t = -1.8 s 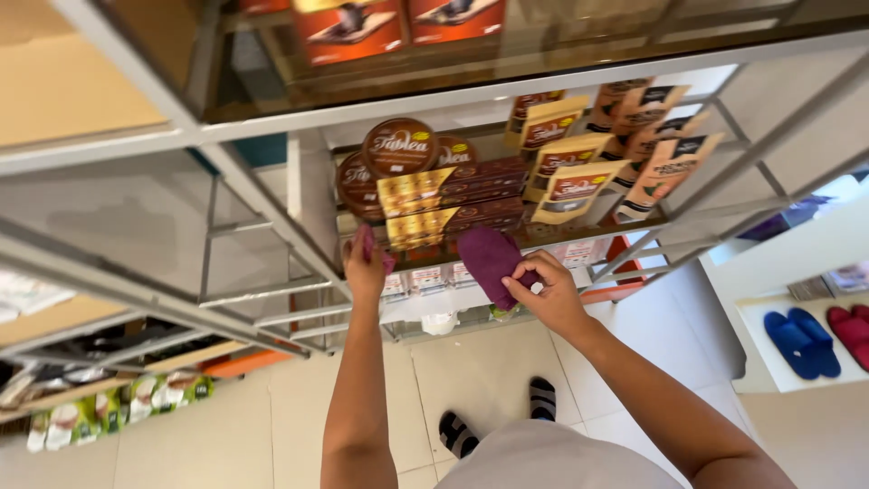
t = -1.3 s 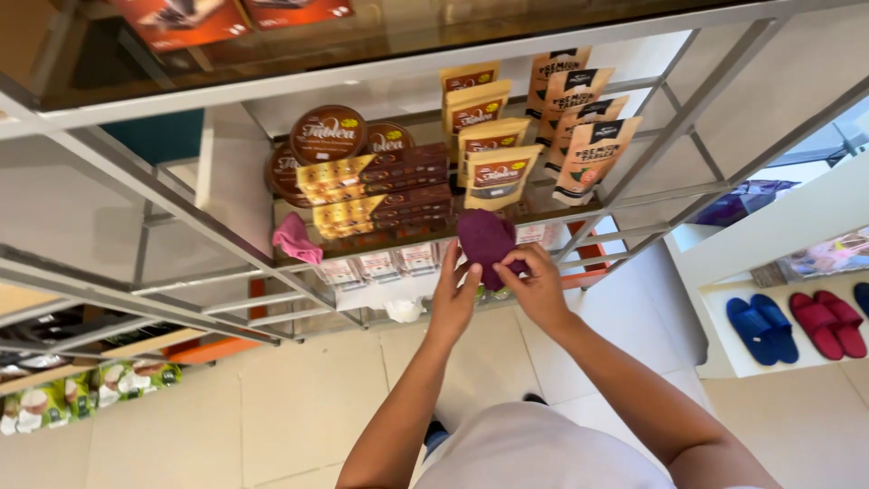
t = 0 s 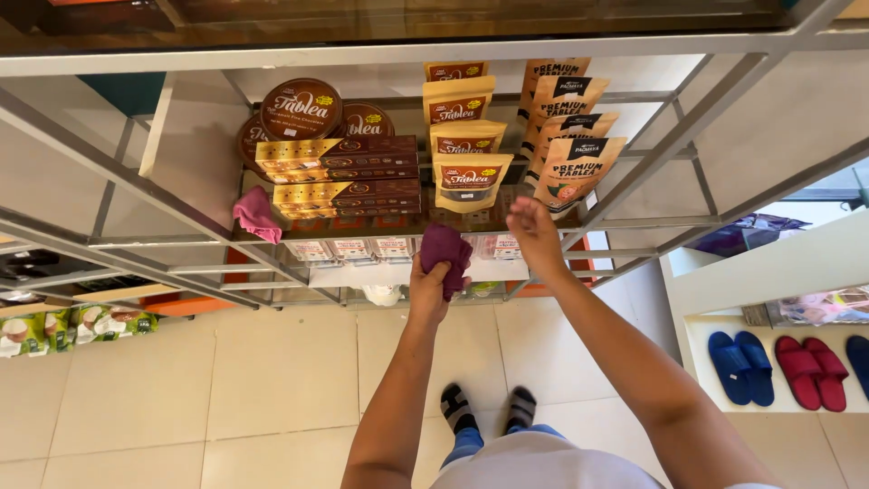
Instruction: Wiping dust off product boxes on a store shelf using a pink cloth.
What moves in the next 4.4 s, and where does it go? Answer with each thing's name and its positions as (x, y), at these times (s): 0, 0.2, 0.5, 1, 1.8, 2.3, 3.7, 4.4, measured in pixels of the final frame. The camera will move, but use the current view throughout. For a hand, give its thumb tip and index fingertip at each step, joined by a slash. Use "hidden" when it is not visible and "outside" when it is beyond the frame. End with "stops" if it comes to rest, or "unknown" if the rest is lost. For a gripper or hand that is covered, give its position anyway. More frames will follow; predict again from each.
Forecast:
dark purple cloth: (444, 254) (434, 251) (437, 252) (448, 207) (513, 179) (495, 214) (448, 262) (450, 266)
tan Tablea pouch with brown label: (470, 183) (470, 183) (464, 184) (566, 218) (618, 239) (593, 237) (462, 176) (465, 173)
left hand: (448, 261)/(439, 245) (439, 262)/(431, 251) (432, 260)/(428, 243) (463, 238)/(452, 209) (520, 196)/(517, 179) (510, 239)/(511, 219) (450, 274)/(443, 253) (451, 277)/(447, 258)
right hand: (509, 220)/(517, 201) (496, 186)/(513, 161) (491, 179)/(489, 178) (609, 216)/(606, 218) (663, 235)/(662, 237) (638, 235)/(638, 238) (492, 161)/(491, 165) (490, 169)/(495, 159)

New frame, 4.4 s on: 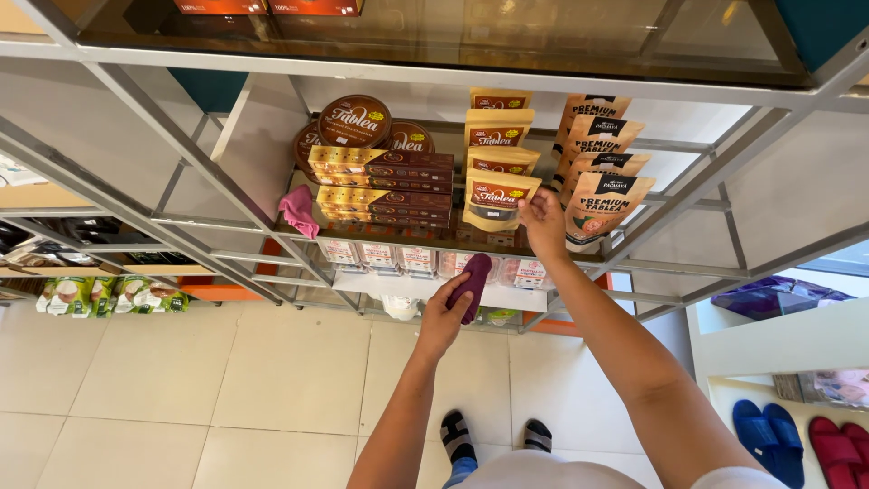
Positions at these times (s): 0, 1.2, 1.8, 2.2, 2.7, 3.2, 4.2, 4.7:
dark purple cloth: (471, 284) (694, 261) outside outside outside (696, 258) (745, 273) (668, 301)
left hand: (470, 294)/(470, 276) (691, 295)/(710, 250) outside outside outside (682, 281)/(698, 257) (738, 299)/(741, 273) (670, 321)/(668, 299)
right hand: (522, 200)/(527, 192) (704, 256)/(692, 237) outside outside outside (755, 245)/(744, 211) (764, 307)/(756, 283) (745, 362)/(729, 346)

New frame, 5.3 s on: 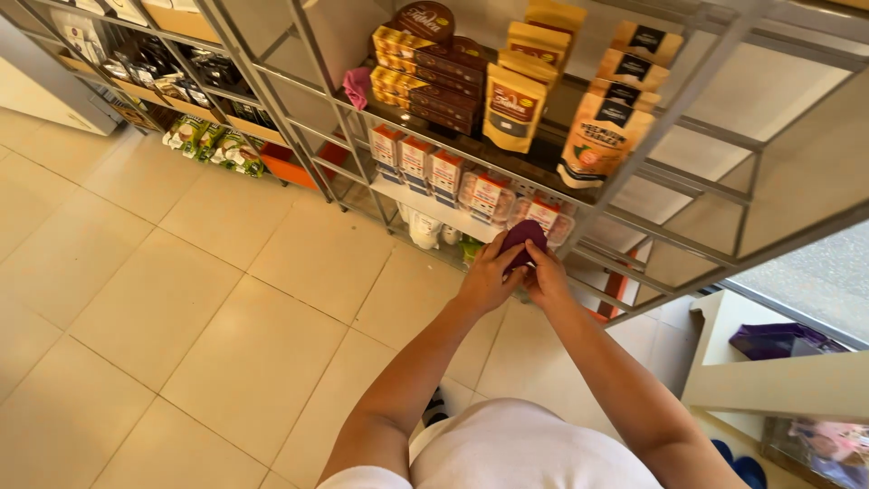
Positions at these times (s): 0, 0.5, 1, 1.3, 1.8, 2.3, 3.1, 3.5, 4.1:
pink cloth: (356, 87) (356, 87) (356, 87) (356, 87) (356, 87) (349, 70) (346, 40) (346, 69) (361, 45)
dark purple cloth: (524, 242) (495, 189) (482, 145) (419, 123) (322, 78) (295, 68) (331, 44) (339, 60) (339, 60)
left hand: (521, 271)/(522, 244) (474, 196)/(484, 181) (463, 144)/(473, 132) (402, 123)/(408, 109) (301, 80)/(303, 63) (276, 62)/(279, 54) (333, 59)/(323, 40) (308, 39)/(315, 29) (311, 7)/outside
right hand: (529, 241)/(528, 235) (508, 205)/(513, 200) (499, 177)/(502, 169) (463, 165)/(462, 159) (375, 114)/(372, 110) (327, 77)/(322, 55) (319, 28)/(322, 18) (323, 54)/(327, 43) (343, 21)/(331, 3)

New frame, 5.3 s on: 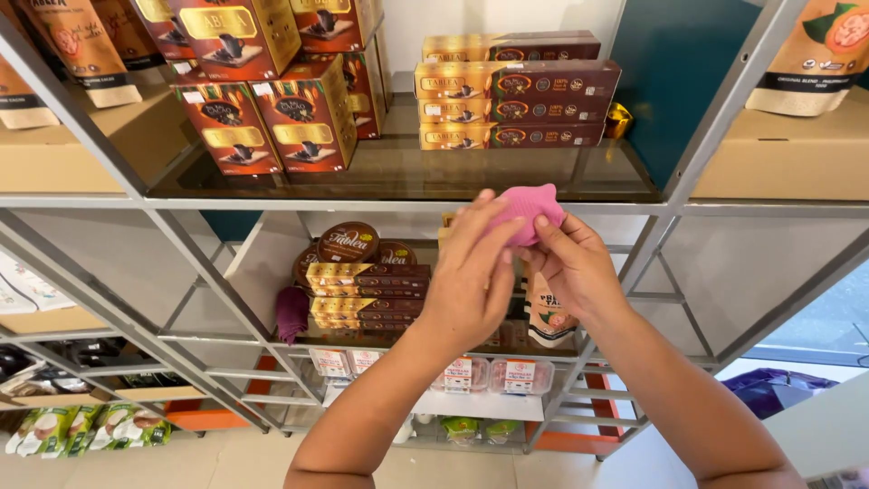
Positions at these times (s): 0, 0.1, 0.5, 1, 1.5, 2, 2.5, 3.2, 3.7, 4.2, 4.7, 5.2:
pink cloth: (527, 213) (525, 199) (486, 154) (431, 66) (420, 75) (418, 71) (457, 64) (621, 70) (510, 55) (463, 23) (419, 41) (432, 25)
long gold and brown Tablea box: (516, 82) (516, 82) (516, 82) (516, 82) (514, 90) (517, 78) (538, 68) (523, 57) (544, 56) (552, 46) (531, 37) (546, 49)
left hand: (507, 253)/(516, 222) (516, 231)/(521, 191) (465, 168)/(473, 122) (422, 82)/(413, 40) (419, 85)/(406, 57) (416, 81)/(402, 49) (446, 81)/(446, 52) (587, 95)/(623, 63) (502, 83)/(517, 57) (452, 51)/(464, 20) (423, 41)/(410, 10) (447, 52)/(445, 17)
right hand: (545, 219)/(530, 209) (533, 214)/(521, 201) (514, 158)/(510, 151) (605, 108)/(633, 77) (582, 104)/(596, 76) (588, 98)/(620, 59) (595, 93)/(619, 56) (597, 99)/(626, 57) (614, 76)/(621, 65) (629, 65)/(626, 61) (618, 68)/(632, 35) (633, 61)/(617, 66)

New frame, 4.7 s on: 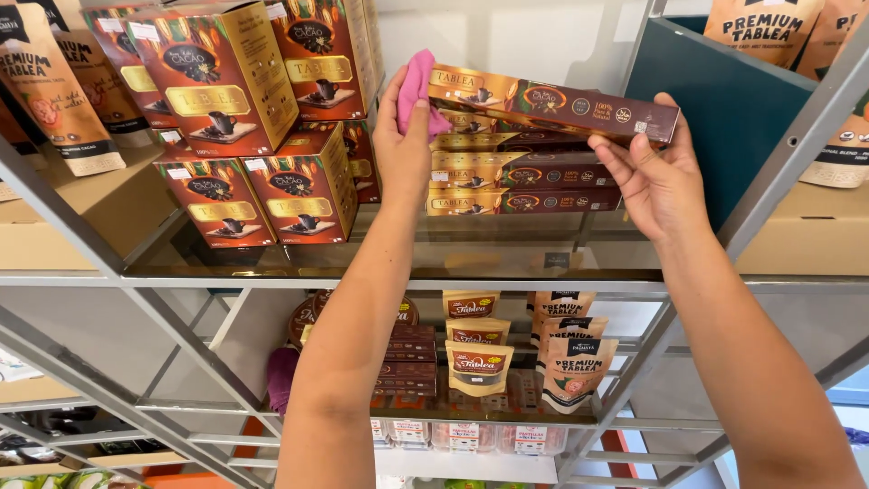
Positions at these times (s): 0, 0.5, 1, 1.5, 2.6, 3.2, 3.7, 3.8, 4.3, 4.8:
pink cloth: (418, 95) (434, 83) (642, 139) (429, 93) (422, 118) (430, 146) (427, 141) (424, 123) (420, 120) (434, 129)
long gold and brown Tablea box: (546, 105) (562, 116) (555, 104) (563, 98) (523, 93) (516, 115) (518, 123) (521, 124) (521, 130) (522, 131)
left hand: (423, 100)/(408, 67) (450, 116)/(447, 81) (616, 192)/(647, 170) (411, 84)/(411, 66) (413, 110)/(411, 105) (418, 142)/(418, 134) (414, 138)/(416, 117) (410, 127)/(417, 106) (417, 118)/(417, 99) (424, 109)/(438, 110)
right hand: (643, 133)/(657, 96) (660, 126)/(640, 129) (672, 124)/(652, 122) (684, 119)/(655, 115) (608, 110)/(634, 100) (597, 114)/(615, 96) (592, 119)/(603, 99) (593, 125)/(604, 105) (593, 130)/(608, 105) (591, 127)/(598, 110)

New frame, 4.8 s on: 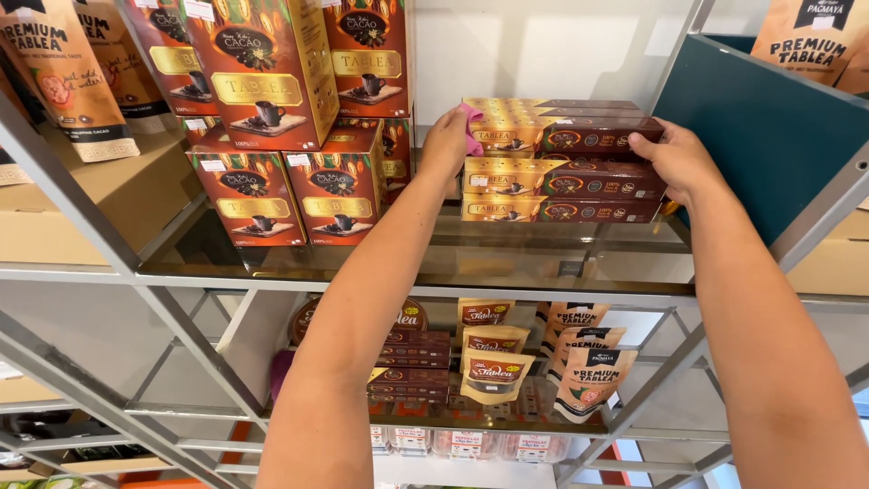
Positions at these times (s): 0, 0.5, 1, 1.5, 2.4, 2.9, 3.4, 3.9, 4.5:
pink cloth: (470, 129) (470, 131) (470, 133) (458, 124) (467, 122) (438, 173) (394, 242) (529, 299) (542, 340)
long gold and brown Tablea box: (561, 178) (561, 178) (561, 178) (561, 178) (578, 185) (591, 198) (602, 229) (575, 328) (743, 397)
left hand: (462, 109)/(474, 110) (454, 104)/(461, 111) (459, 107)/(470, 116) (449, 120)/(444, 105) (447, 133)/(455, 104) (416, 183)/(419, 157) (375, 251)/(369, 227) (521, 358)/(546, 325) (548, 385)/(575, 354)
right hand: (631, 135)/(635, 118) (629, 135)/(626, 132) (627, 135)/(622, 132) (641, 133)/(665, 126) (641, 220)/(657, 191) (686, 211)/(680, 197) (722, 295)/(723, 277) (688, 394)/(711, 368) (845, 455)/(845, 419)

